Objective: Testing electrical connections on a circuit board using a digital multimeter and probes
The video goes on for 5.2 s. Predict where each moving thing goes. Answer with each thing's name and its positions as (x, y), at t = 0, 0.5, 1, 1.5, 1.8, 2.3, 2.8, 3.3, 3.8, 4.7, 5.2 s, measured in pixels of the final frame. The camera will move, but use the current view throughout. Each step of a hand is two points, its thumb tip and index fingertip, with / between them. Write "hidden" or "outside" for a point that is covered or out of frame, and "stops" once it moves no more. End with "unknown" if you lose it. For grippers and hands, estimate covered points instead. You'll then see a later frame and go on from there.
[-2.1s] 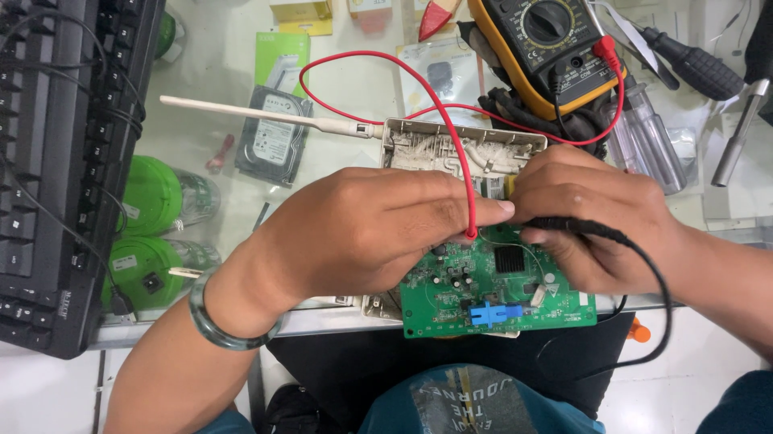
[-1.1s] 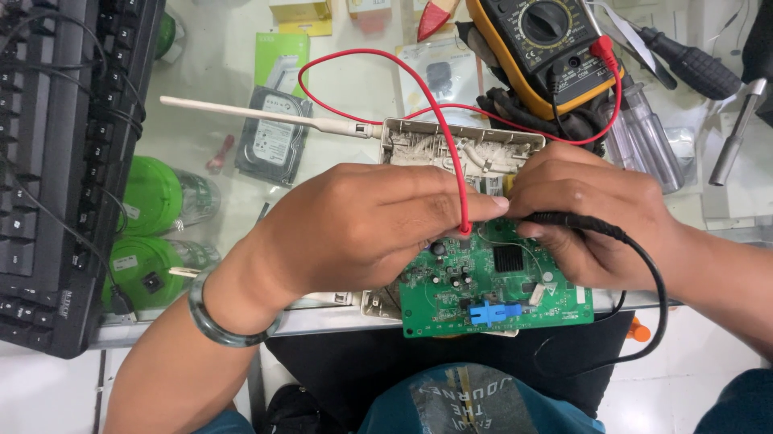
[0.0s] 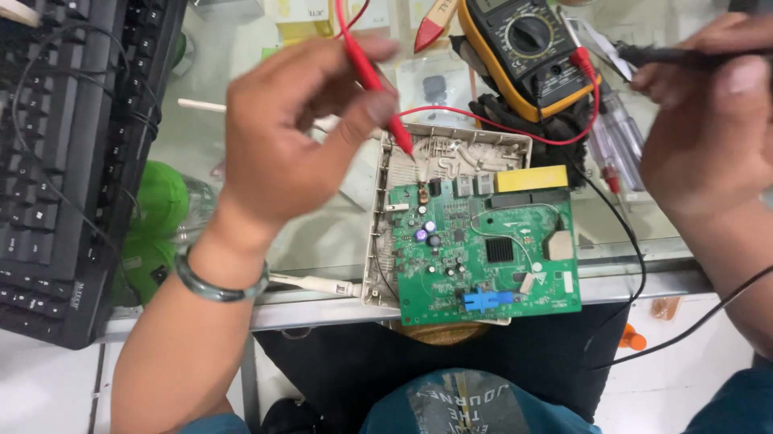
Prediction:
red multimeter probe: (379, 94) (449, 211) (461, 221) (500, 229) (505, 240) (509, 245) (517, 256) (515, 259) (502, 238) (513, 247) (507, 251)
black multimeter probe: (674, 57) (583, 213) (606, 205) (593, 178) (582, 185) (576, 187) (565, 200) (582, 221) (604, 210) (596, 214) (589, 222)
left hand: (389, 99)/(394, 57) (446, 228)/(458, 201) (454, 232)/(466, 205) (495, 242)/(502, 212) (491, 250)/(504, 231) (493, 254)/(513, 235) (497, 265)/(533, 238) (496, 266)/(531, 242) (486, 247)/(510, 225) (493, 257)/(520, 240) (482, 251)/(517, 244)
right hand: (745, 72)/(709, 46) (587, 225)/(557, 224) (598, 235)/(573, 232) (580, 203)/(562, 208) (570, 211)/(550, 211) (566, 213)/(559, 216) (559, 220)/(540, 224) (571, 244)/(551, 244) (586, 236)/(570, 240) (574, 238)/(557, 241) (566, 246)/(550, 245)

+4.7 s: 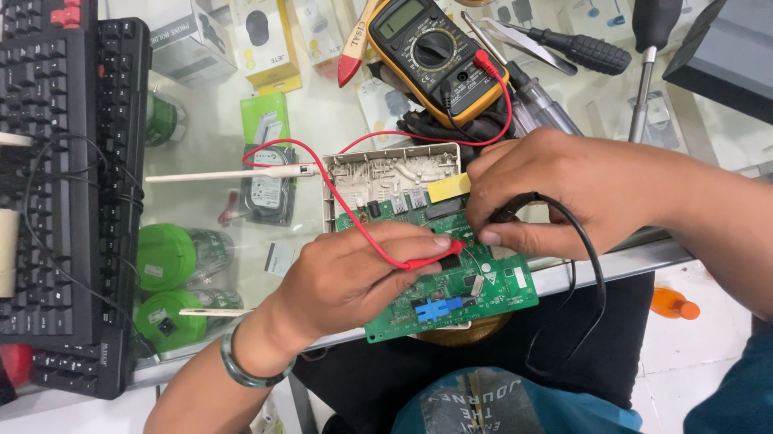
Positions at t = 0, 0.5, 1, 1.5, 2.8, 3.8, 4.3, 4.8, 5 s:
red multimeter probe: (437, 256) (438, 258) (392, 264) (399, 267) (396, 275) (397, 266) (407, 284) (412, 291) (414, 294)
black multimeter probe: (505, 211) (503, 220) (497, 219) (499, 221) (502, 224) (481, 232) (484, 246) stops
left hand: (421, 267)/(441, 247) (416, 262)/(444, 251) (392, 276)/(405, 251) (406, 281)/(412, 254) (408, 286)/(414, 261) (400, 275)/(413, 254) (395, 274)/(423, 270) (399, 278)/(430, 274) (399, 279)/(432, 274)
right hand: (483, 239)/(479, 242) (480, 247)/(476, 246) (481, 248)/(467, 233) (486, 247)/(475, 243) (474, 249)/(471, 245) (469, 258)/(459, 246) (457, 267)/(454, 259) (458, 274)/(449, 263) (460, 278)/(451, 264)

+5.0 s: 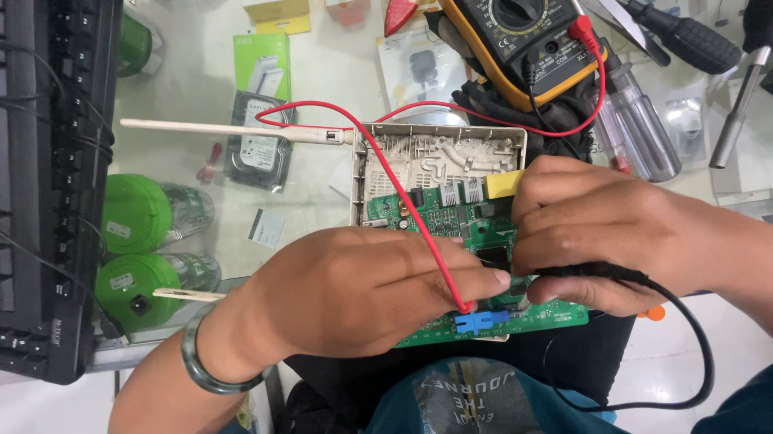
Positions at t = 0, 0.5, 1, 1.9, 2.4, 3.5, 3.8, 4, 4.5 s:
red multimeter probe: (467, 307) (464, 291) (455, 276) (401, 261) (387, 250) (398, 257) (400, 257) (401, 259) (407, 263)
black multimeter probe: (565, 270) (575, 278) (588, 248) (507, 280) (504, 285) (503, 284) (505, 287) (508, 293) (503, 311)
left hand: (446, 285)/(495, 288) (449, 278)/(493, 273) (458, 294)/(473, 266) (393, 273)/(404, 264) (382, 266)/(382, 254) (387, 269)/(394, 257) (386, 265)/(386, 258) (386, 266)/(389, 258) (390, 263)/(372, 261)
right hand: (536, 300)/(516, 277) (536, 307)/(518, 286) (554, 271)/(535, 252) (481, 297)/(456, 266) (474, 307)/(448, 273) (472, 304)/(446, 271) (472, 303)/(448, 272) (469, 305)/(446, 276) (460, 315)/(442, 289)

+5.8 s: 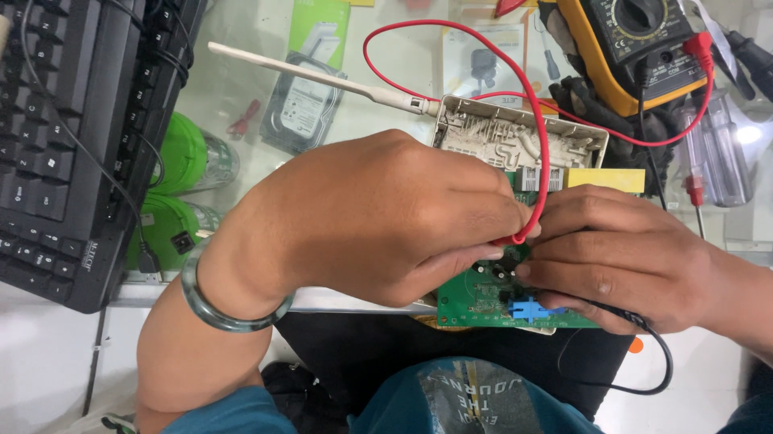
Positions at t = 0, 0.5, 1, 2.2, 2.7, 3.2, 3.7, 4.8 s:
red multimeter probe: (510, 240) (507, 238) (507, 242) (503, 239) (503, 241) (502, 238) (497, 223) (499, 230)
black multimeter probe: (586, 300) (587, 299) (586, 299) (593, 304) (593, 305) (592, 303) (600, 301) (554, 271)
left hand: (482, 233)/(473, 232) (474, 234)/(473, 230) (477, 237)/(465, 236) (466, 237)/(462, 234) (472, 237)/(474, 234) (467, 239)/(477, 231) (463, 227)/(470, 221) (467, 243)/(469, 231)
right hand: (539, 303)/(518, 275) (545, 305)/(521, 274) (541, 300)/(518, 273) (537, 301)/(514, 274) (535, 303)/(514, 274) (535, 299)/(513, 272) (549, 300)/(521, 270) (530, 286)/(501, 252)

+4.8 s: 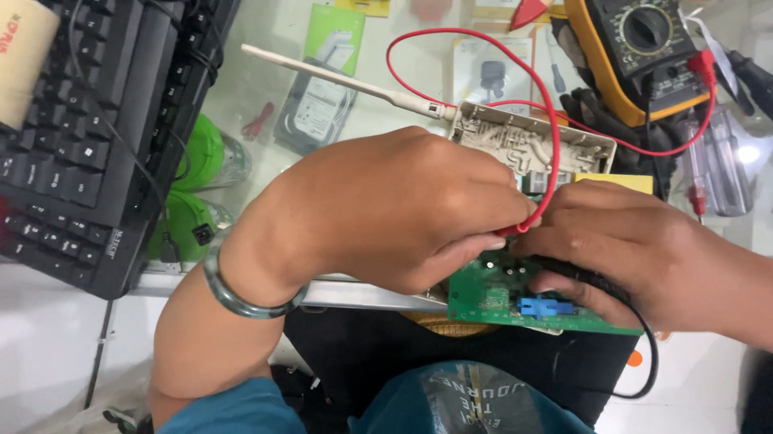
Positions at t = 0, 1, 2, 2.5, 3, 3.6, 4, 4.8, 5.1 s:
red multimeter probe: (513, 229) (495, 217) (496, 212) (495, 213) (490, 212) stops
black multimeter probe: (565, 269) (526, 244) (541, 240) (541, 242) (536, 239) (547, 238) (545, 240) (535, 240) (536, 241)
left hand: (482, 241)/(484, 229) (478, 231)/(457, 211) (483, 222)/(467, 212) (479, 223)/(466, 214) (475, 221)/(446, 215) (479, 225)/(461, 216) (478, 224)/(464, 215) (480, 223)/(466, 214) (479, 221)/(460, 218)
right hand: (542, 283)/(514, 251) (490, 265)/(497, 237) (510, 260)/(498, 234) (510, 258)/(496, 236) (499, 255)/(493, 232) (514, 256)/(498, 230) (510, 258)/(495, 232) (502, 256)/(494, 229) (502, 256)/(493, 232)

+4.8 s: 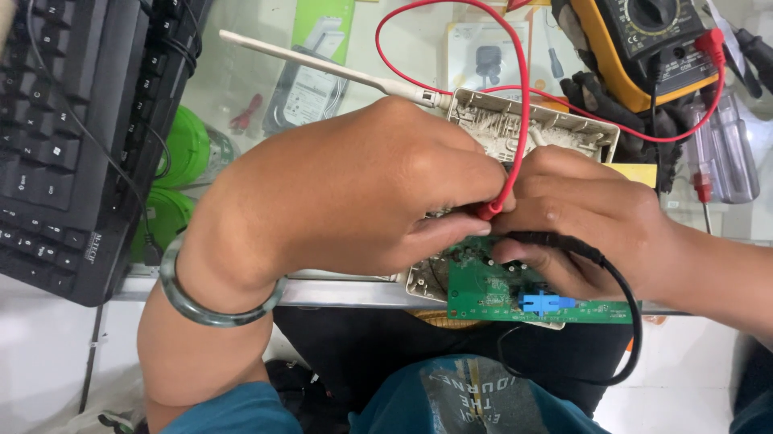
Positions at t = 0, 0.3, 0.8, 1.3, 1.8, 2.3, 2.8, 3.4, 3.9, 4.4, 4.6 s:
black multimeter probe: (537, 237) (538, 239) (539, 239) (542, 240) (555, 238) (549, 237) (541, 237) (540, 237) (521, 239) (527, 240) (580, 228)
right hand: (503, 255)/(494, 226) (503, 255)/(493, 229) (504, 253)/(495, 228) (507, 252)/(494, 229) (518, 246)/(503, 229) (510, 248)/(499, 228) (505, 250)/(493, 231) (503, 248)/(495, 229) (482, 251)/(488, 228) (485, 250)/(489, 234) (541, 243)/(517, 217)

